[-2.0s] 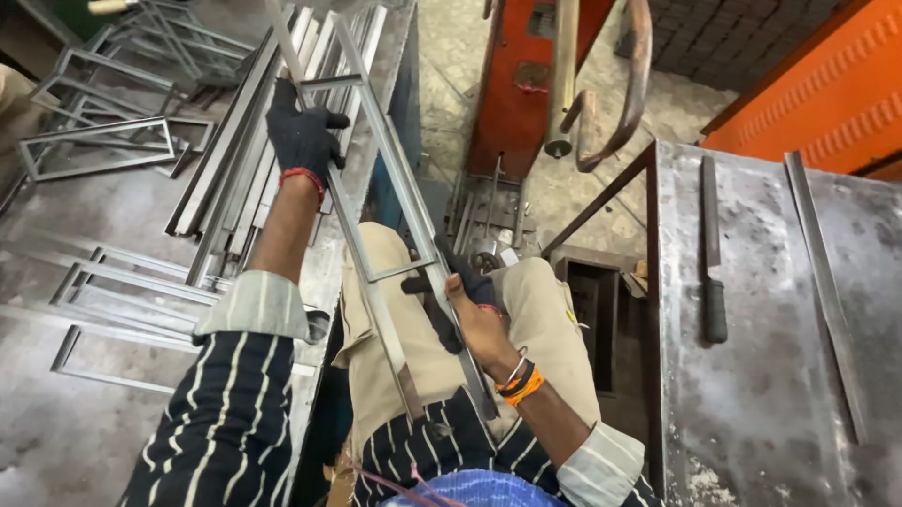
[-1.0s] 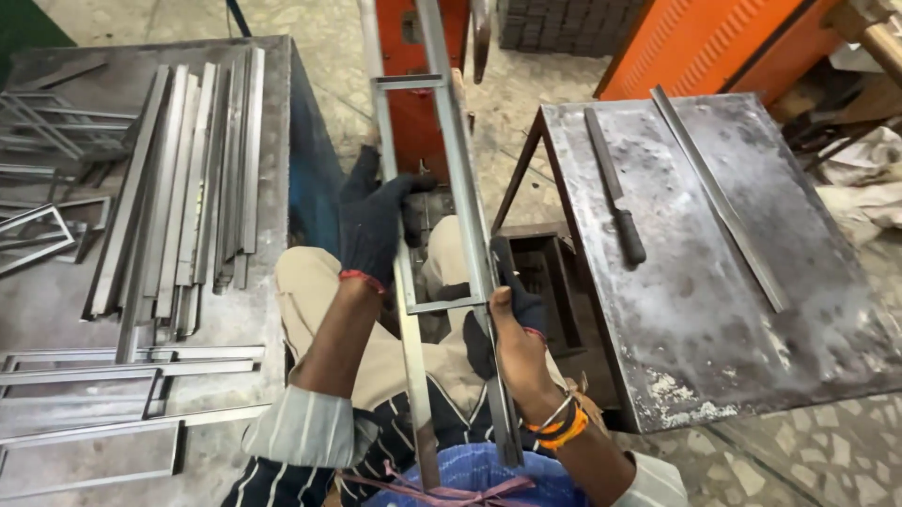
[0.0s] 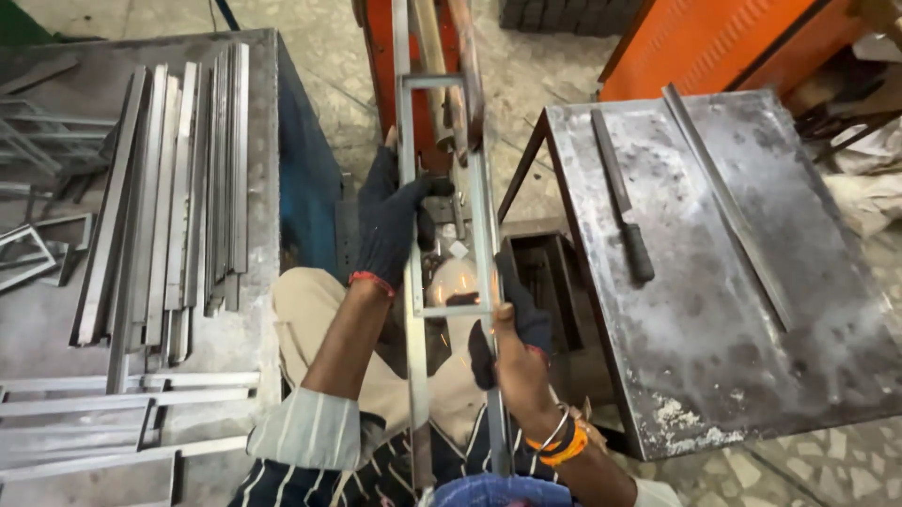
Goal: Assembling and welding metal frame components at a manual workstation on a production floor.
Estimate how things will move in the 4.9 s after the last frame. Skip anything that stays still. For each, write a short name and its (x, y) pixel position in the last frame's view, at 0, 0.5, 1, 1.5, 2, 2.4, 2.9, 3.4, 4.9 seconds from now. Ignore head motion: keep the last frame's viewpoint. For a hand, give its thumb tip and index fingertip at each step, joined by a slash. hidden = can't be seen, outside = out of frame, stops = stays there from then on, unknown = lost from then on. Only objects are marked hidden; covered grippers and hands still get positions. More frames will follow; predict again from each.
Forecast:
ladder-shaped metal frame: (444, 194) (447, 147) (436, 86) (441, 89) (441, 211) (435, 257) (403, 270) (130, 386) outside
flat metal jig plate with rod: (490, 246) (492, 211) (484, 142) (484, 152) (475, 262) (472, 293) (453, 294) (230, 366) (327, 278)
left hand: (418, 183)/(393, 133) (428, 182)/(415, 145) (423, 110)/(425, 84) (426, 120)/(428, 99) (410, 239)/(411, 213) (405, 277)/(403, 240) (381, 286)/(386, 271) (189, 384)/(189, 386) (263, 286)/(233, 270)
right hand: (504, 305)/(483, 313) (503, 250)/(479, 261) (492, 159)/(481, 199) (492, 169)/(478, 180) (471, 308)/(473, 269) (467, 354)/(457, 336) (445, 335)/(434, 314) (273, 382)/(298, 370) (344, 311)/(338, 279)

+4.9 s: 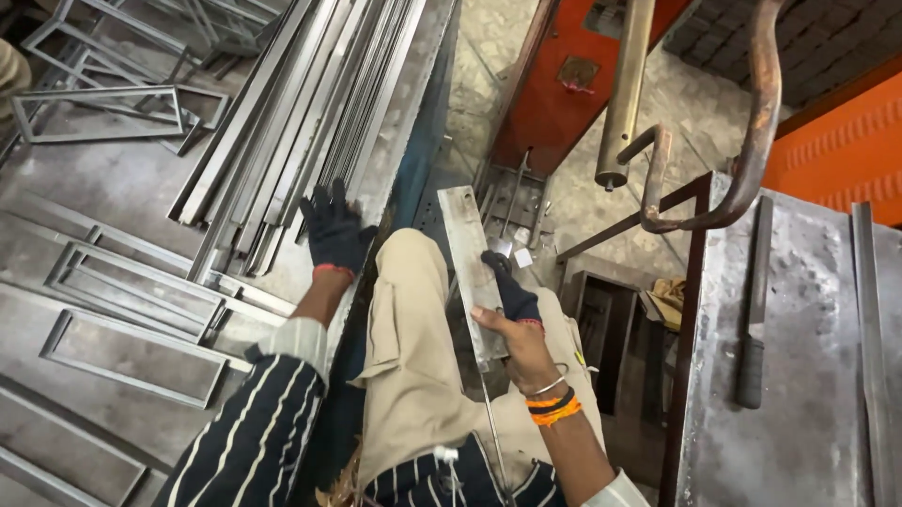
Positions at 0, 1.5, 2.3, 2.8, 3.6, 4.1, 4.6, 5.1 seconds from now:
flat metal jig plate with rod: (472, 270) (468, 278) (468, 279) (467, 284) (458, 241) (510, 127) (513, 181) (461, 216)
long metal angle strip: hidden hidden hidden (372, 151) (412, 154) (494, 110) (511, 202) (460, 266)
left hand: (375, 230)/(354, 202) (355, 258)/(326, 234) (345, 244)/(331, 244) (340, 239)/(334, 235) (417, 207)/(422, 225) (488, 272)/(480, 247) (479, 261)/(477, 265) (419, 162)/(449, 178)
right hand: (478, 314)/(481, 275) (474, 318)/(469, 305) (473, 322)/(468, 313) (468, 322)/(473, 284) (455, 264)/(448, 261) (497, 210)/(498, 250) (524, 228)/(523, 205) (488, 294)/(476, 276)

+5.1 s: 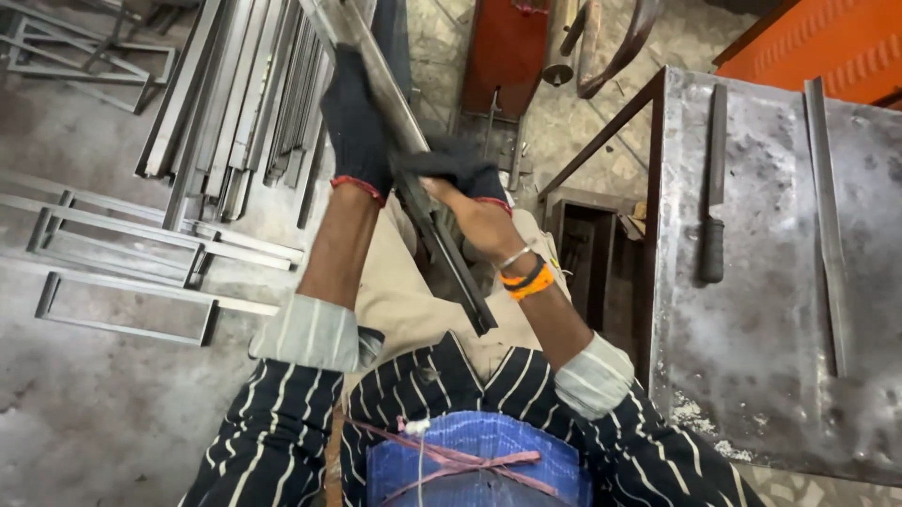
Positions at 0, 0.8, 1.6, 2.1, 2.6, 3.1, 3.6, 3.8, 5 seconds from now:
flat metal jig plate with rod: (395, 113) (372, 159) (398, 145) (408, 139) (417, 138) (444, 168) (514, 154) (558, 173) (596, 198)
long metal angle strip: (402, 162) (365, 168) (393, 163) (404, 155) (413, 158) (434, 144) (504, 143) (548, 161) (603, 180)
rectangular metal frame with side rail: (116, 246) (118, 240) (105, 142) (178, 62) (235, 26) (389, 82) (465, 113) (514, 121) (569, 133)
left hand: (342, 56)/(377, 75) (254, 216)/(256, 206) (116, 81)/(129, 67) outside (232, 34)/(214, 25) (364, 54)/(345, 5) (443, 88)/(439, 45) (490, 114)/(480, 63) (554, 134)/(550, 78)
right hand: (432, 185)/(421, 174) (423, 199)/(395, 234) (447, 198)/(432, 200) (455, 193)/(435, 198) (461, 191)/(446, 201) (462, 197)/(457, 196) (530, 202)/(507, 200) (567, 234)/(541, 225) (591, 269)/(577, 249)

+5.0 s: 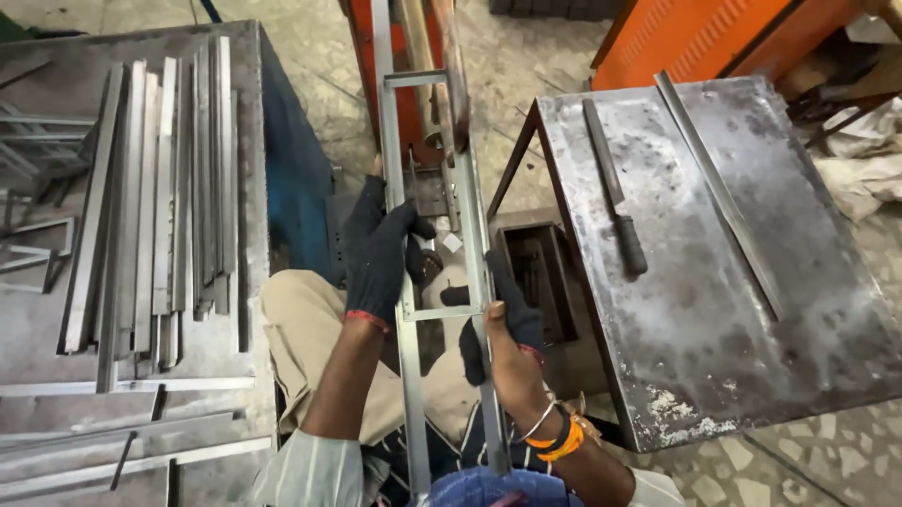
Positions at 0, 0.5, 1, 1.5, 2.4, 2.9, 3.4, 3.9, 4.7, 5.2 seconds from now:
flat metal jig plate with rod: (479, 239) (475, 180) (464, 136) (460, 126) (476, 259) (479, 264) (454, 218) (305, 229) (258, 370) (240, 278)
long metal angle strip: (472, 225) (464, 170) (453, 127) (450, 111) (467, 262) (470, 272) (441, 245) (285, 259) outside outside
rectangular metal frame with side rail: (430, 194) (421, 121) (413, 82) (416, 73) (426, 228) (429, 237) (403, 210) (255, 241) outside outside
left hand: (406, 205)/(387, 158) (395, 132)/(403, 126) (387, 82)/(388, 89) (393, 75)/(398, 77) (400, 232)/(405, 235) (402, 249)/(407, 252) (377, 224)/(381, 225) (244, 246)/(246, 248) outside (98, 440)/(98, 437)
right hand: (495, 306)/(483, 288) (487, 227)/(462, 248) (477, 161)/(461, 192) (467, 146)/(458, 164) (489, 329)/(474, 306) (488, 347)/(473, 321) (468, 304)/(452, 302) (309, 260)/(354, 270) (281, 377)/(297, 385) (278, 320)/(263, 320)

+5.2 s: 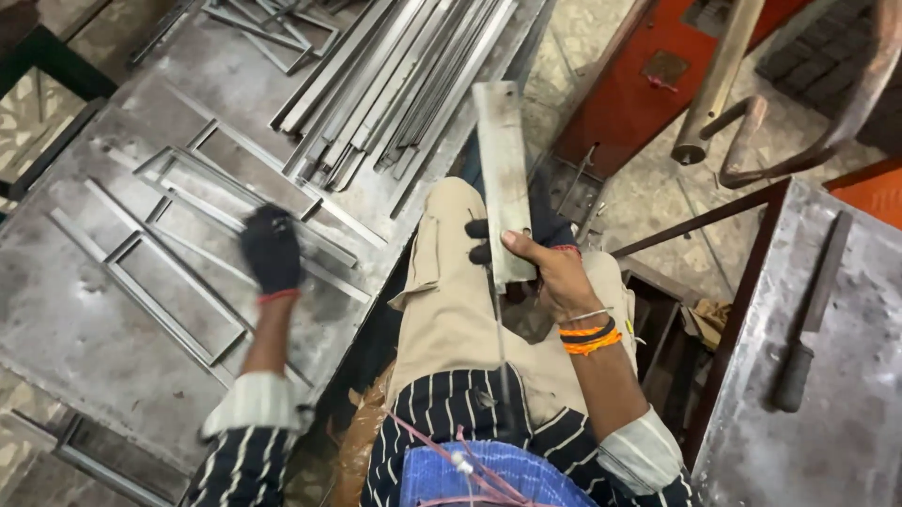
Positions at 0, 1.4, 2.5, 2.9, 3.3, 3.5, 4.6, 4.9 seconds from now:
flat metal jig plate with rod: (505, 180) (586, 161) (459, 188) (452, 203) (496, 201) (502, 199) (601, 217) (626, 210)
long metal angle strip: hidden (584, 117) (452, 200) (451, 217) (494, 221) (499, 212) (597, 191) (622, 200)
rectangular metal frame with side rail: (209, 200) (209, 200) (209, 200) (209, 200) (212, 206) (203, 189) (530, 148) (561, 160)
left hand: (284, 221)/(284, 218) (567, 221)/(563, 224) (417, 131)/(444, 150) (366, 187)/(368, 180) (271, 208)/(279, 202) (260, 180)/(256, 165) (536, 66)/(534, 19) (564, 80)/(564, 40)
right hand: (510, 236)/(491, 226) (577, 221)/(576, 202) (504, 237)/(472, 247) (499, 242)/(485, 214) (538, 246)/(517, 227) (543, 244)/(522, 231) (610, 262)/(600, 233) (635, 271)/(614, 244)

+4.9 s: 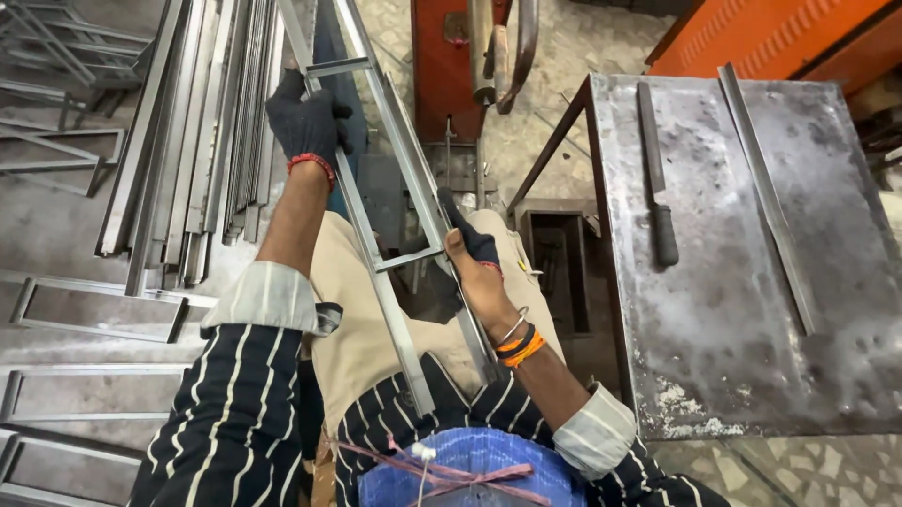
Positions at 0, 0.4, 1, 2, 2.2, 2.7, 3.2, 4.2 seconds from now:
flat metal jig plate with rod: (423, 183) (482, 184) (541, 218) (539, 192) (544, 205) (545, 124) (543, 96) (544, 70)
long metal angle strip: (414, 176) (471, 183) (532, 216) (534, 176) (538, 196) (535, 123) (536, 88) (528, 72)
rectangular metal frame with side rail: (372, 162) (438, 159) (510, 179) (520, 130) (523, 148) (519, 51) (516, 28) (503, 4)
left hand: (322, 94)/(304, 59) (392, 138)/(390, 117) (469, 203)/(452, 149) (480, 171)/(457, 106) (484, 186)/(460, 126) (478, 92)/(459, 27) (484, 55)/outside (479, 28)/outside
right hand: (452, 233)/(437, 216) (506, 254)/(492, 211) (545, 289)/(529, 272) (541, 257)/(537, 225) (551, 289)/(534, 274) (548, 164)/(533, 151) (551, 112)/(514, 152) (543, 86)/(526, 101)

